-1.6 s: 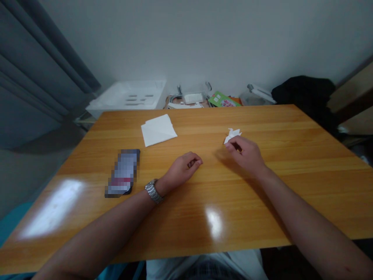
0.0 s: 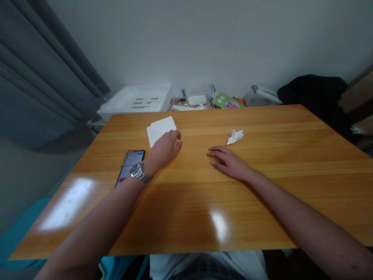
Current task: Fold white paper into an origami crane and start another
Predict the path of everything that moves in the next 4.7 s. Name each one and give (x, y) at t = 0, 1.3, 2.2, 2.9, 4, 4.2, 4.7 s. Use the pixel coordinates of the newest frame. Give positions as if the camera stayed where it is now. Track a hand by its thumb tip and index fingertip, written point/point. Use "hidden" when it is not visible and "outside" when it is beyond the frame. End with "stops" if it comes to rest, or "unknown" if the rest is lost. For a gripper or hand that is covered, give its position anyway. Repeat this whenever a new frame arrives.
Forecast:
white paper sheet: (161, 128) (165, 122) (195, 156) (203, 160) (201, 164) stops
left hand: (181, 142)/(180, 140) (163, 129)/(160, 130) (195, 179)/(198, 169) (203, 165)/(203, 157) (203, 170)/(199, 152) (204, 171)/(199, 152) (204, 173)/(202, 154)
right hand: (213, 162)/(207, 155) (212, 162)/(206, 156) (214, 154)/(211, 150) (209, 165)/(204, 151) (206, 166)/(207, 149) (208, 164)/(210, 148) (209, 164)/(210, 147)

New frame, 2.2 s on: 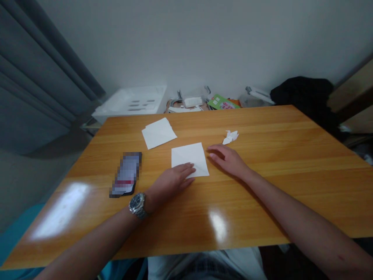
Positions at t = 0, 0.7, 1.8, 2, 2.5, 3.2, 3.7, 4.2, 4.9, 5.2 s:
white paper sheet: (190, 158) (199, 161) (197, 165) (198, 165) (199, 165) (199, 164) (198, 160) (198, 158) (200, 159) (201, 162)
left hand: (192, 180)/(195, 170) (200, 166)/(200, 158) (200, 171)/(195, 153) (201, 172)/(195, 153) (200, 174)/(198, 155) (201, 181)/(199, 159) (199, 177)/(199, 161) (193, 164)/(196, 160) (192, 162)/(196, 161) (192, 161)/(196, 160)
right hand: (211, 155)/(207, 150) (205, 166)/(200, 152) (203, 167)/(203, 150) (205, 165)/(206, 149) (205, 165)/(206, 148) (208, 165)/(203, 154) (210, 172)/(206, 165) (211, 167)/(213, 167) (214, 163)/(209, 162) (214, 162)/(210, 160)

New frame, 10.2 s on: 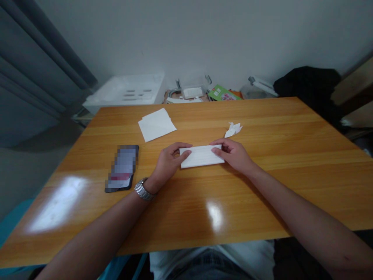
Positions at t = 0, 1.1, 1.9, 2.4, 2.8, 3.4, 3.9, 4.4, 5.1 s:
white paper sheet: (202, 156) (202, 161) (206, 162) (204, 157) (203, 157) (206, 158) (206, 165) (210, 179) (212, 175)
left hand: (191, 151)/(190, 147) (191, 155)/(194, 152) (193, 153)/(191, 149) (191, 157)/(194, 157) (193, 154)/(191, 152) (193, 151)/(191, 153) (192, 153)/(190, 155) (200, 161)/(197, 164) (200, 158)/(198, 160)
right hand: (212, 150)/(211, 146) (211, 153)/(208, 149) (208, 157)/(207, 159) (215, 155)/(209, 156) (212, 153)/(209, 156) (209, 153)/(209, 155) (206, 157)/(208, 160) (206, 156)/(206, 160) (207, 153)/(207, 159)

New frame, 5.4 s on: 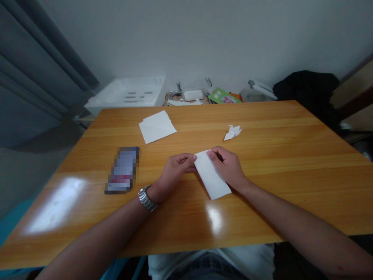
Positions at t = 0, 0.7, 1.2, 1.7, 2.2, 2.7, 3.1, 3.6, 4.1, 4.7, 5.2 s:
white paper sheet: (212, 175) (210, 173) (211, 173) (209, 171) (207, 169) (207, 167) (201, 161) (199, 159) (199, 157) (201, 159) (201, 160)
left hand: (197, 157)/(199, 161) (199, 158)/(199, 162) (200, 159)/(198, 166) (199, 158)/(200, 163) (199, 160)/(197, 166) (201, 162)/(201, 166) (195, 156)/(195, 162) stops
right hand: (209, 152)/(209, 159) (210, 151)/(210, 158) (209, 150)/(210, 157) (206, 152)/(210, 163) (208, 152)/(211, 162) (209, 151)/(214, 161) (205, 156)/(210, 163) (204, 159)/(208, 165) (212, 149)/(210, 160) (204, 159)/(209, 163) (204, 159)/(209, 164)

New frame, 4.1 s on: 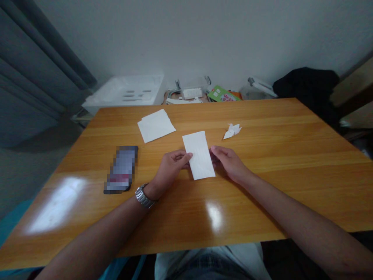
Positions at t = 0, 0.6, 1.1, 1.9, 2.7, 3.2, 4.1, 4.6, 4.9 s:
white paper sheet: (199, 156) (200, 157) (201, 159) (199, 167) (201, 163) (202, 162) (201, 162) (203, 171) (199, 158)
left hand: (193, 155)/(193, 160) (195, 155)/(191, 162) (194, 154)/(192, 160) (189, 153)/(190, 146) (191, 154)/(192, 154) (190, 156)/(193, 153) (193, 159)/(194, 155) (199, 163)/(198, 164) (193, 154)/(191, 157)
right hand: (211, 147)/(209, 159) (204, 158)/(209, 162) (204, 158)/(209, 163) (204, 164)/(203, 162) (208, 157)/(206, 152) (209, 155)/(208, 152) (209, 155)/(208, 153) (207, 162)/(206, 160) (208, 154)/(208, 145)

